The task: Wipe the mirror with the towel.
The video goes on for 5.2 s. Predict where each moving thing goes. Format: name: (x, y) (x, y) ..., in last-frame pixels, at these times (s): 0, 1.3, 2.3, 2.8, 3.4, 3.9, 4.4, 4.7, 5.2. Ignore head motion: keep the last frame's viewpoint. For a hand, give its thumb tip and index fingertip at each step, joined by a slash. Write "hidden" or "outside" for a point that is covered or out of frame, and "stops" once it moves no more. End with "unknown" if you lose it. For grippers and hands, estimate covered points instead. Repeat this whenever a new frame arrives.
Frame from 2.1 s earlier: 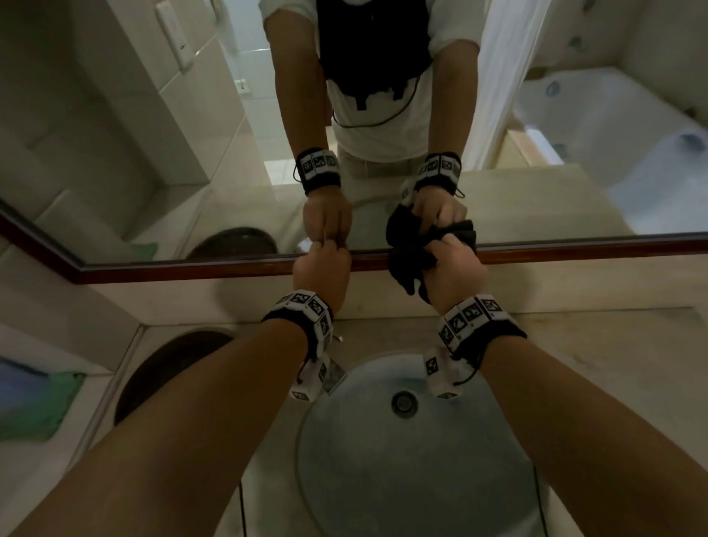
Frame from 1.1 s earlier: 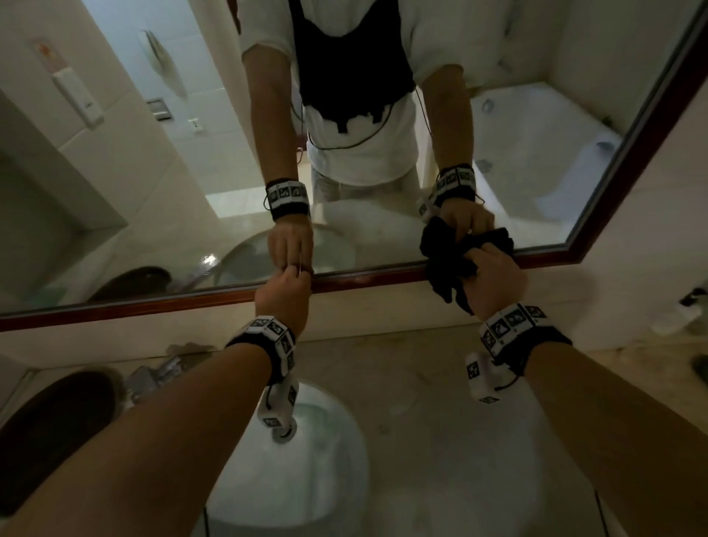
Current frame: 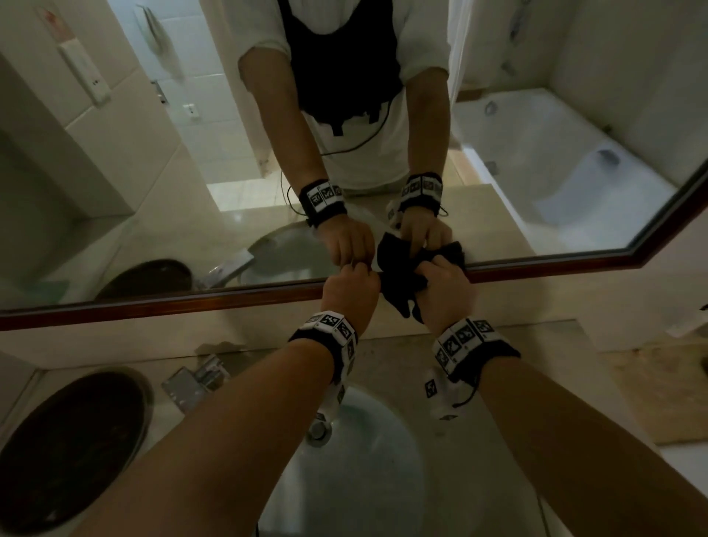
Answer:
black towel: (416, 278) (609, 261) (644, 254) (677, 223) outside (685, 210) outside outside outside
left hand: (363, 281)/(362, 279) (494, 277)/(489, 278) (495, 275)/(492, 270) (509, 268)/(499, 267) (610, 133)/(646, 59) (613, 106)/outside (628, 86)/outside (656, 20)/outside outside
right hand: (421, 287)/(419, 286) (614, 275)/(612, 266) (624, 264)/(628, 250) (659, 240)/(657, 222) outside (662, 231)/(660, 218) (691, 196)/(695, 189) outside outside

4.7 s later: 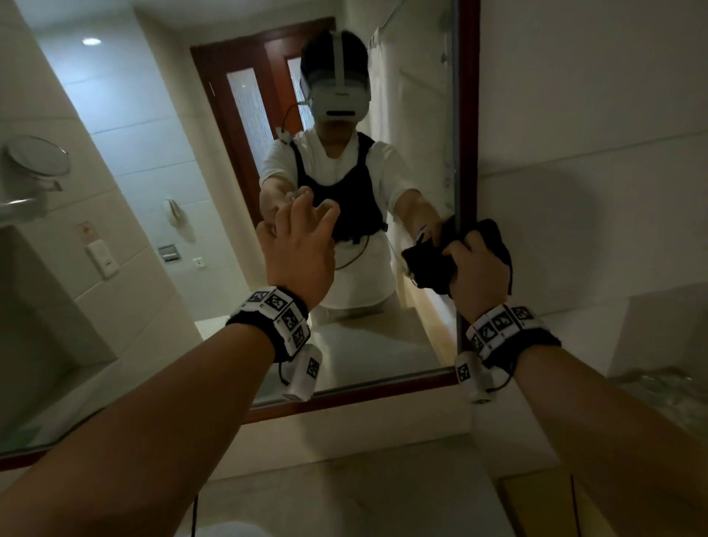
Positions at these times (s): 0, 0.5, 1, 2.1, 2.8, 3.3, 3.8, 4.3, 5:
black towel: (466, 252) (463, 121) (464, 118) (462, 256) (461, 120) outside (463, 97) (462, 85) (464, 148)
left hand: (326, 251)/(332, 207) (312, 200)/(310, 152) (303, 193)/(303, 144) (329, 220)/(334, 170) (320, 139)/(315, 120) (313, 123)/(301, 44) (317, 97)/(303, 43) (314, 99)/(307, 33) (324, 74)/(313, 32)
right hand: (450, 276)/(449, 268) (451, 124)/(446, 120) (454, 120)/(450, 97) (453, 267)/(449, 267) (447, 121)/(437, 125) outside (456, 114)/(444, 115) (459, 100)/(439, 99) (445, 161)/(443, 164)

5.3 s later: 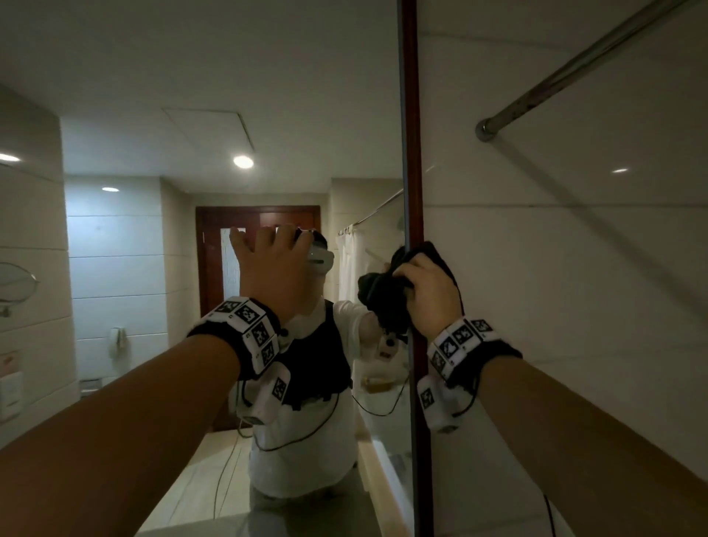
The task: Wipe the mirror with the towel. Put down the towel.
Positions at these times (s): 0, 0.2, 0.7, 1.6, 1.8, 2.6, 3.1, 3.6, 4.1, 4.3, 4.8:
black towel: (414, 280) (405, 218) (402, 213) (399, 141) (398, 175) (413, 367) (303, 503) outside hidden hidden hidden
left hand: (313, 271)/(305, 243) (306, 267)/(305, 235) (296, 263)/(300, 230) (302, 251)/(306, 215) (303, 247)/(307, 216) (310, 415)/(321, 355) outside/(280, 512) outside unknown
right hand: (408, 287)/(395, 282) (410, 227)/(393, 219) (407, 220)/(392, 215) (404, 144)/(391, 135) (405, 179)/(393, 171) (407, 379)/(398, 371) (303, 483)/(302, 468) outside unknown

